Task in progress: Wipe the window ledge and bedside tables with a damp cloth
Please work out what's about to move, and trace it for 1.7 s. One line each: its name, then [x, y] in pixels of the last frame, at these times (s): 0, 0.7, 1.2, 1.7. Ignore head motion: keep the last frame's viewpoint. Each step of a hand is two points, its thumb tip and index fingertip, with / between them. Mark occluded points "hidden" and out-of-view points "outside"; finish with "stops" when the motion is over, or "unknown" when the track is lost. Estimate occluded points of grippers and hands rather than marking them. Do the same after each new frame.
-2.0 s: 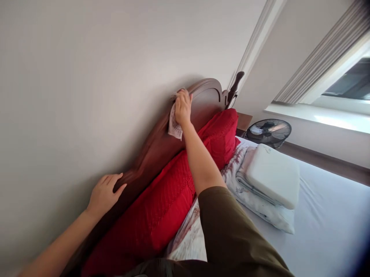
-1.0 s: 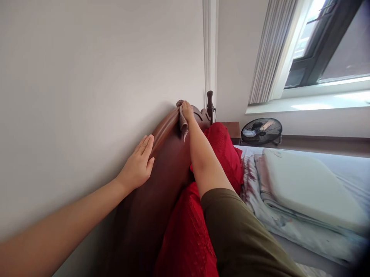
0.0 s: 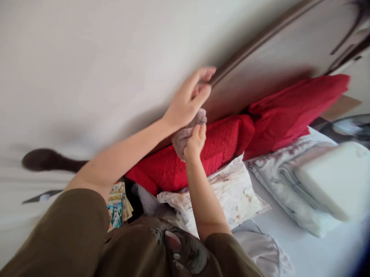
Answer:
grey-pink cleaning cloth: [186, 135] [82, 265] [60, 272] [69, 241]
left hand: [208, 81]/[216, 76] outside/[88, 257] [62, 262]/[66, 260] [68, 242]/[69, 238]
right hand: [197, 124]/[197, 114] [84, 250]/[87, 244] outside [93, 224]/[95, 222]

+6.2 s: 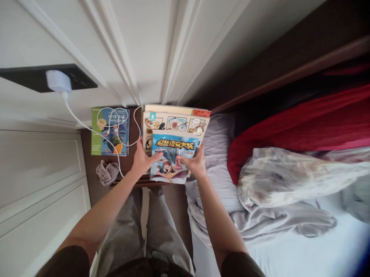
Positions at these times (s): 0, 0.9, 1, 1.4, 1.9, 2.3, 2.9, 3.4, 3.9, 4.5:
stack of comic books: [173, 144] [154, 139] [153, 139] [134, 142] stops
green and blue books: [110, 132] [110, 132] [110, 132] [111, 134] [86, 137] [46, 175] [170, 140] stops
wooden drawer with red packets: [142, 185] [142, 185] [142, 185] [142, 185] [142, 185] [142, 185] [142, 185] [141, 185] [143, 193] [142, 196]
left hand: [161, 155]/[145, 138] [97, 149]/[94, 147] [90, 148]/[87, 146] [101, 146]/[95, 145] [75, 151]/[72, 149] [39, 207]/[41, 194] [150, 158]/[149, 150] [135, 165]/[135, 166] [147, 190]/[151, 187] [107, 177]/[100, 171]

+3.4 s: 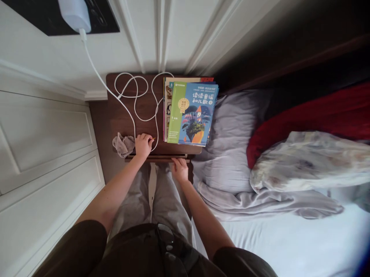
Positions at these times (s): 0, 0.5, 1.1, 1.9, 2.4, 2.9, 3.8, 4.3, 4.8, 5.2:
grey-pink cleaning cloth: [123, 145] [123, 145] [125, 144] [183, 185] [156, 167] [141, 174] [173, 153] [179, 142] [145, 140] [165, 152]
wooden drawer with red packets: [157, 159] [158, 167] [158, 169] [158, 169] [161, 165] [162, 163] [161, 145] stops
left hand: [152, 139]/[152, 140] [163, 164]/[167, 161] [125, 148]/[117, 142] [143, 177]/[143, 176] [139, 173]/[143, 169] [135, 168]/[136, 166] [163, 150]/[164, 149] [156, 147]/[158, 146] [143, 146]/[144, 145] [150, 149]/[152, 146]
right hand: [175, 164]/[172, 160] [174, 178]/[170, 173] [150, 161]/[145, 158] [188, 186]/[190, 185] [150, 169]/[150, 165] [141, 174]/[141, 171] [177, 154]/[179, 153] [178, 143]/[179, 140] [140, 142]/[140, 138] [172, 152]/[173, 149]

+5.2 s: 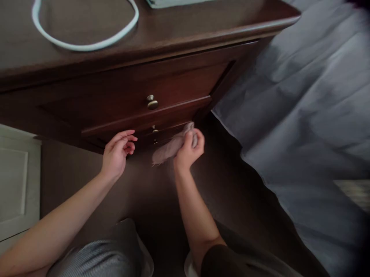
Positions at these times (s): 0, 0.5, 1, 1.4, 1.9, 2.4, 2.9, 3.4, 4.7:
grey-pink cleaning cloth: [173, 145] [140, 118] [137, 153] [180, 146] [152, 148] [169, 152] [197, 157] [205, 152] [150, 170]
left hand: [129, 139]/[133, 133] [128, 140]/[131, 139] [130, 146]/[134, 145] [152, 152]/[155, 146] [150, 160]/[153, 162] [143, 151]/[144, 150] [158, 144]/[159, 145] [162, 144]/[161, 148] [146, 152]/[147, 152]
right hand: [190, 132]/[189, 128] [133, 124]/[130, 115] [143, 146]/[141, 140] [185, 139]/[186, 138] [152, 147]/[150, 144] [140, 160]/[139, 159] [210, 149]/[207, 146] [213, 145]/[213, 143] [148, 152]/[148, 152]

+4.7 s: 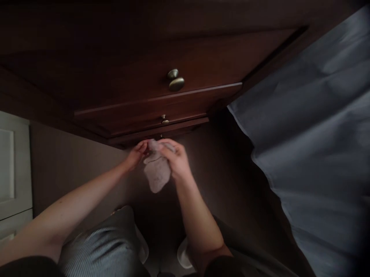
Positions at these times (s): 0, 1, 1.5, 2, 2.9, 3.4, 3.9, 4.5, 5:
grey-pink cleaning cloth: [157, 167] [251, 134] [136, 181] [176, 175] outside [107, 233] hidden hidden hidden
wooden drawer with red packets: [175, 77] [175, 77] [175, 77] [175, 77] [166, 126] [192, 114] hidden hidden hidden
wooden drawer with blue and white items: [165, 119] [169, 145] [173, 145] [163, 120] hidden hidden hidden hidden hidden
left hand: [149, 143]/[151, 144] [179, 149]/[182, 155] [177, 155]/[181, 157] [166, 120]/[165, 136] [232, 136]/[215, 155] [203, 132]/[208, 142] unknown
right hand: [156, 146]/[154, 146] [254, 120]/[247, 120] [83, 177]/[84, 168] [184, 139]/[179, 138] unknown

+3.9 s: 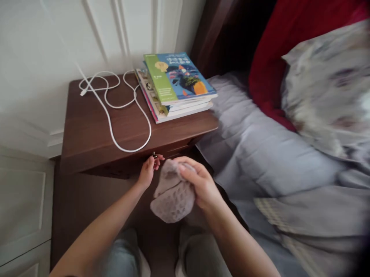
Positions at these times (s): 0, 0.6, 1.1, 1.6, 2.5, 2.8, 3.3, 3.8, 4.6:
grey-pink cleaning cloth: [172, 192] [212, 114] [157, 127] [136, 109] [120, 86] [97, 91] [123, 78] [109, 120] [108, 104]
white charging cable: [116, 100] [116, 100] [113, 100] [97, 88] [54, 53] [56, 50] [57, 49] [66, 55] [84, 70]
right hand: [178, 165]/[174, 165] [199, 115]/[201, 110] [143, 133]/[145, 127] [124, 109]/[126, 105] [104, 85]/[102, 79] [69, 81]/[63, 79] [119, 87]/[115, 81] [99, 123]/[93, 119] [97, 103]/[97, 99]

